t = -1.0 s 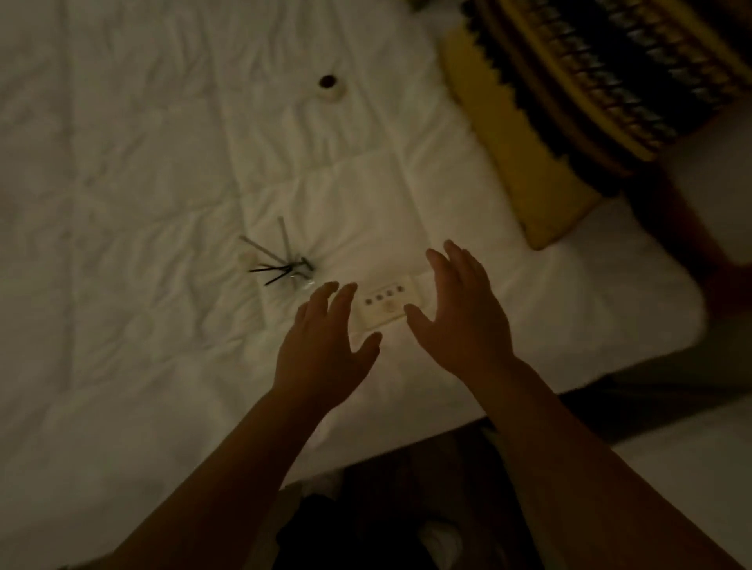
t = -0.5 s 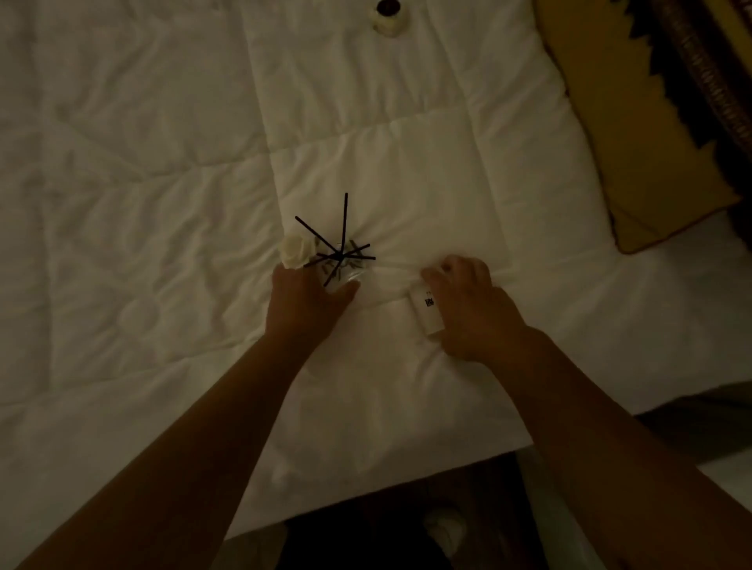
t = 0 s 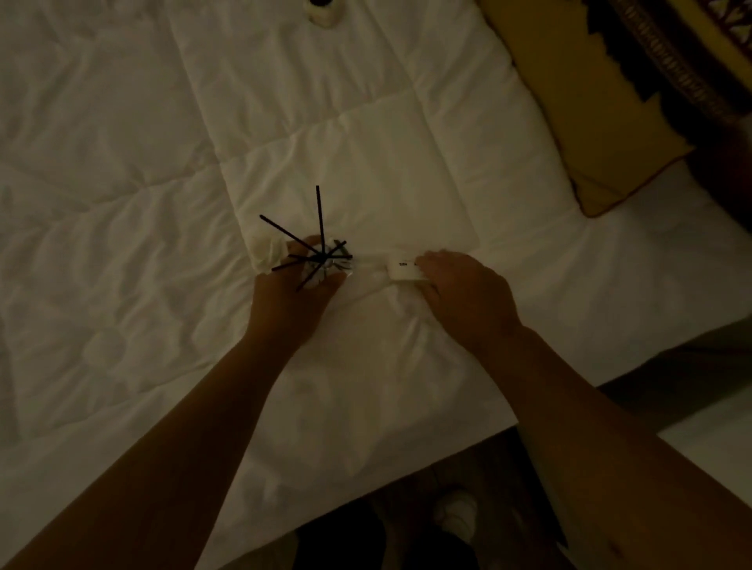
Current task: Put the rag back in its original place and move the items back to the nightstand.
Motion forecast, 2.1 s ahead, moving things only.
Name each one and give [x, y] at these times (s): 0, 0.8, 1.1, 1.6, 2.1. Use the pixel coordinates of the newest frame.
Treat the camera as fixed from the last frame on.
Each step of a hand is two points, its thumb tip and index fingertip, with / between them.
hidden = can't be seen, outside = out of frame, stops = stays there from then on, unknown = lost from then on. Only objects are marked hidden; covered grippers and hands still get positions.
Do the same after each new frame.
glass reed diffuser with black sticks and white flower: [325, 262] outside outside outside outside
small white rectangular sign: [414, 269] outside outside outside outside
left hand: [338, 272]/[324, 242] outside outside outside outside
right hand: [420, 279]/[420, 259] outside outside outside outside

